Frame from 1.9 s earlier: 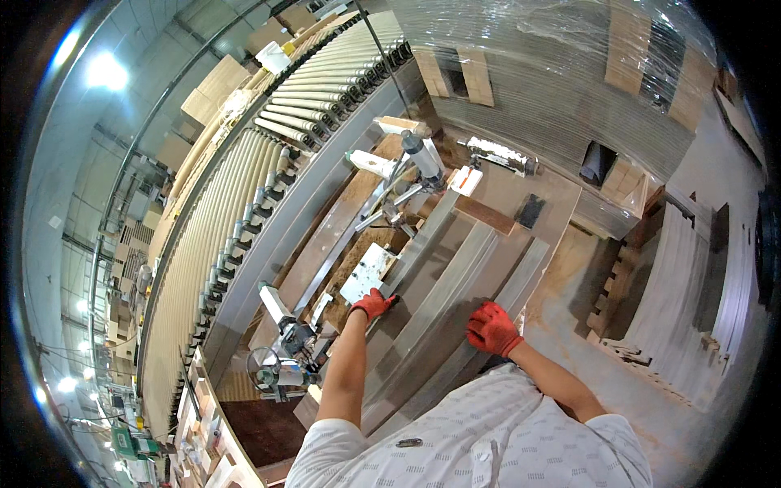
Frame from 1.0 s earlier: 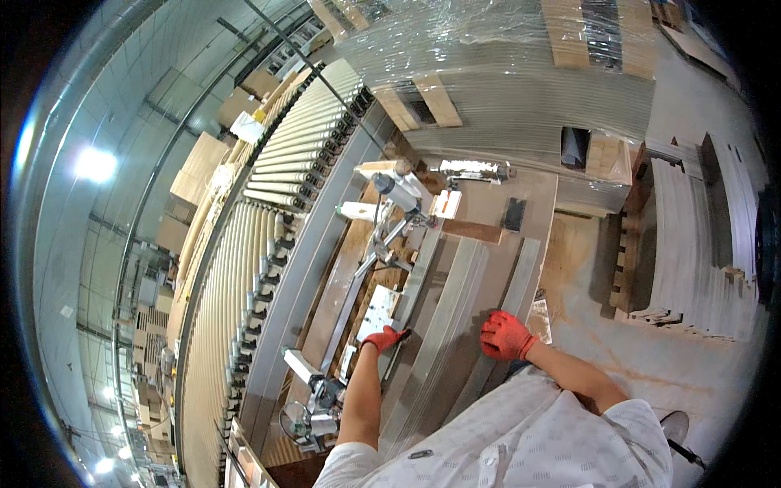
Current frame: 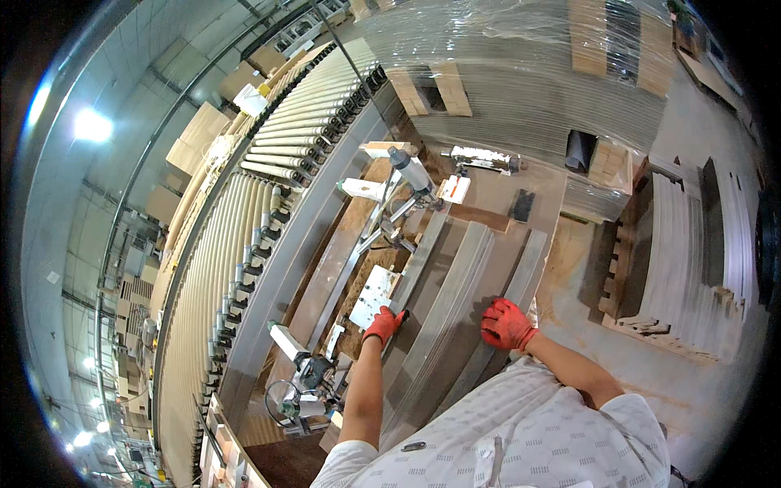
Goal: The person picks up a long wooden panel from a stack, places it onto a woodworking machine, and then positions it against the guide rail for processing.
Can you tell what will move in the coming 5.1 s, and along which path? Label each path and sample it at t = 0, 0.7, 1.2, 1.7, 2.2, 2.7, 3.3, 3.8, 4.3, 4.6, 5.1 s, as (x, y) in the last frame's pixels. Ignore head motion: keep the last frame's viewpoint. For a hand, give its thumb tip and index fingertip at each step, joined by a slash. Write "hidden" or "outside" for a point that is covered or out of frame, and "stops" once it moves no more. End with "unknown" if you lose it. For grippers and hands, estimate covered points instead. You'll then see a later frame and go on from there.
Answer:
long grey wooden panel: (402, 294) (404, 284) (402, 290) (406, 287) (420, 303) (432, 331) hidden hidden hidden hidden hidden
long grey wooden panel: (491, 343) (491, 343) (491, 343) (491, 343) (491, 343) (505, 339) (457, 352) (398, 313) (400, 303) (404, 297) (400, 306)
left hand: (405, 313)/(383, 311) (400, 311)/(384, 307) (397, 316)/(382, 309) (398, 318)/(386, 307) (405, 354)/(390, 340) (427, 376)/(404, 358) (474, 359)/(448, 337) (399, 330)/(385, 320) (402, 320)/(388, 314) (412, 308)/(397, 304) (411, 309)/(395, 317)
right hand: (485, 335)/(485, 328) (486, 336)/(490, 330) (484, 336)/(489, 330) (485, 339)/(487, 331) (485, 339)/(486, 331) (495, 367)/(485, 345) (481, 339)/(473, 310) (482, 325)/(475, 306) (491, 322)/(488, 310) stops

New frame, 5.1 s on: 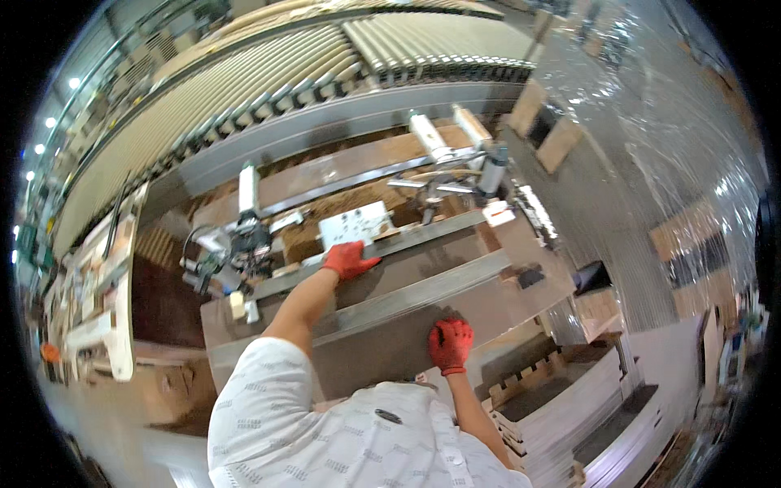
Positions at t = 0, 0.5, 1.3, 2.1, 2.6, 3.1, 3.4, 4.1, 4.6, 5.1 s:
long grey wooden panel: (372, 251) (368, 257) (363, 256) (364, 252) (372, 252) (377, 254) (365, 252) (394, 288) hidden hidden
stack of long grey wooden panels: (382, 307) (382, 307) (382, 307) (382, 307) (382, 307) (382, 307) (382, 307) (382, 307) (370, 317) (356, 308)
left hand: (378, 262)/(357, 255) (385, 262)/(364, 255) (385, 260)/(364, 252) (386, 257)/(367, 248) (391, 261)/(373, 252) (387, 263)/(371, 243) (368, 262)/(354, 247) (354, 316)/(346, 290) (206, 345)/(205, 331) (199, 347)/(218, 332)
right hand: (435, 332)/(438, 325) (442, 331)/(444, 325) (375, 331)/(362, 294) (377, 319)/(369, 297) (382, 323)/(376, 301) (380, 324)/(373, 300) (367, 326)/(358, 296) (516, 230)/(520, 222) (516, 251)/(497, 242) (513, 242)/(500, 238)

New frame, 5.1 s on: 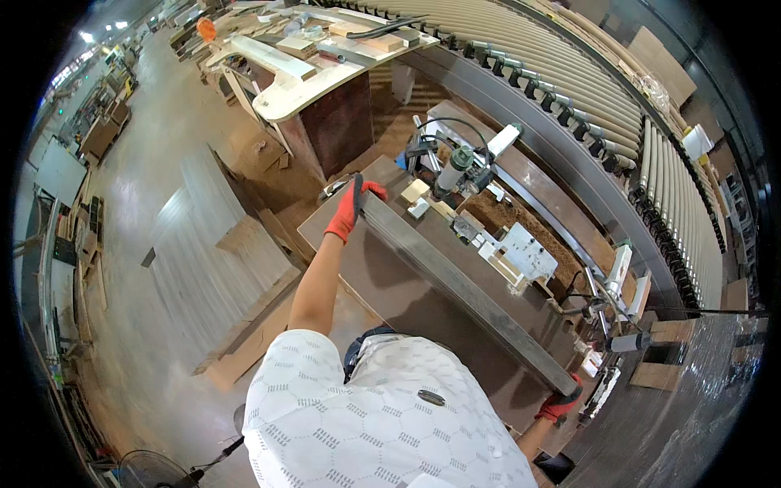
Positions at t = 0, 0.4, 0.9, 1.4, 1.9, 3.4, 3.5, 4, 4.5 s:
left hand: (357, 175)/(379, 186) (353, 183)/(376, 189) (355, 182)/(371, 183) (367, 182)/(376, 189) (362, 178)/(374, 191) (341, 192)/(357, 190) (352, 195)/(369, 195) (341, 195)/(356, 192) (348, 183)/(365, 202)
right hand: (579, 386)/(578, 373) (582, 394)/(576, 375) (585, 392)/(577, 370) (586, 382)/(569, 371) (586, 383)/(568, 372) (566, 385)/(569, 377) (574, 397)/(576, 386) (571, 392)/(570, 381) (588, 401)/(573, 382)

